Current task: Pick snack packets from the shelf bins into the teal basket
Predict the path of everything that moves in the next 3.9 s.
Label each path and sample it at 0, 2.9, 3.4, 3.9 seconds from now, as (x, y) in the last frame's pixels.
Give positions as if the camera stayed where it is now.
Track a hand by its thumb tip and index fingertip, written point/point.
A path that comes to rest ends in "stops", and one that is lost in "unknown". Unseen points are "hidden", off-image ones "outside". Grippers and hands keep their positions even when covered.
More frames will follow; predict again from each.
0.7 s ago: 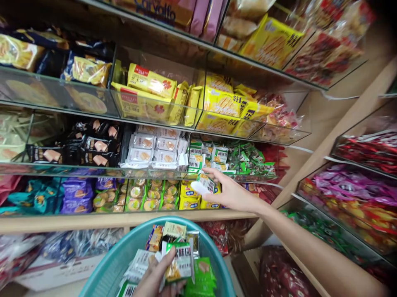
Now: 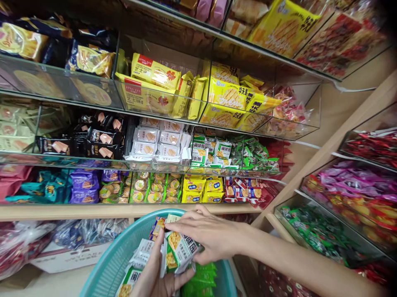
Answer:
stack of green-and-white snack packets: (173, 257) hidden hidden (173, 248)
right hand: (197, 267)/(163, 228) (224, 161)/(219, 152) (226, 160)/(215, 152) (229, 158)/(214, 152)

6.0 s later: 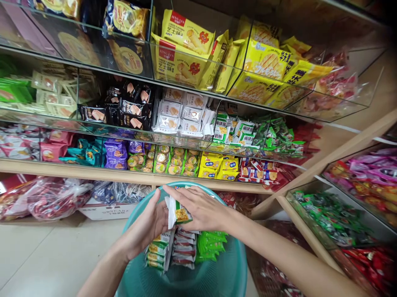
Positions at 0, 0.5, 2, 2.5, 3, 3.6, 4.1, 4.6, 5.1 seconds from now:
stack of green-and-white snack packets: (177, 212) (201, 270) (183, 286) (158, 227) (155, 231) (159, 231) (165, 234) (162, 233) (165, 238)
left hand: (162, 190)/(181, 192) (125, 206)/(137, 202) (127, 217)/(132, 208) (127, 219)/(130, 209) (135, 219)/(138, 211) (155, 244)/(163, 206) (158, 247)/(171, 211) (158, 241)/(163, 206) (140, 223)/(141, 196)
right hand: (176, 229)/(166, 186) (205, 295)/(189, 240) outside/(175, 260) (160, 247)/(156, 208) (158, 254)/(152, 208) (161, 251)/(162, 200) (163, 256)/(172, 204) stops

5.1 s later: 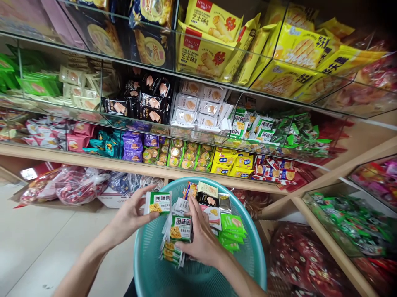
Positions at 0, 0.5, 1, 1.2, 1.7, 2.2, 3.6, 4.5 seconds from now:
green-and-white snack packet: (159, 203) hidden hidden hidden (157, 236) hidden hidden hidden
left hand: (158, 212)/(158, 187) (150, 233)/(164, 224) (154, 245)/(172, 207) (150, 255)/(171, 209) (148, 247)/(165, 212) (170, 251)/(185, 212) (147, 243)/(173, 217) (156, 230)/(164, 222)
right hand: (180, 243)/(189, 199) (180, 244)/(187, 201) (179, 244)/(186, 200) (180, 244)/(185, 201) (180, 247)/(187, 201) (177, 248)/(187, 202) (176, 255)/(183, 205) (176, 253)/(181, 208)

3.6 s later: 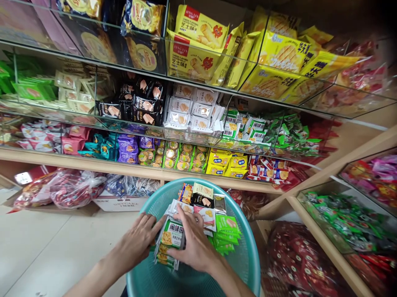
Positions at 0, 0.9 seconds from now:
left hand: (142, 245)/(168, 218) (151, 231)/(159, 223)

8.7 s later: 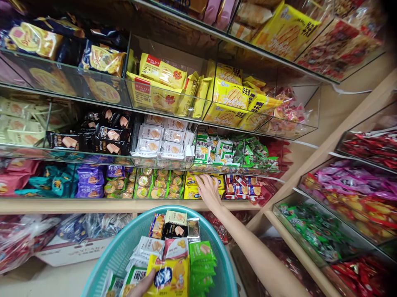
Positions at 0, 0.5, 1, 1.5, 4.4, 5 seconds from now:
yellow cracker packet with blue logo: (194, 179) (194, 179) (198, 186) (167, 247) hidden hidden
yellow cracker packet with blue logo: hidden hidden hidden (212, 182) (212, 182) (213, 190)
right hand: (202, 186)/(195, 176) (200, 185)/(196, 178) (204, 189)/(201, 184) (173, 247)/(171, 240) (218, 185)/(212, 177) (224, 190)/(217, 188)

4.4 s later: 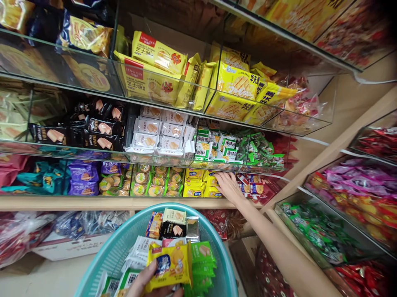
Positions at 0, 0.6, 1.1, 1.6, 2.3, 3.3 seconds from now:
yellow cracker packets with blue logo: hidden hidden (165, 243) (156, 236) (159, 250) (164, 268)
yellow cracker packet with blue logo: (213, 179) (213, 189) (213, 208) (183, 235) (163, 238) (162, 264)
right hand: (219, 183)/(213, 175) (225, 187)/(218, 186) (215, 204)/(214, 198) (199, 214)/(193, 212) (181, 232)/(184, 215) (170, 295)/(162, 219)

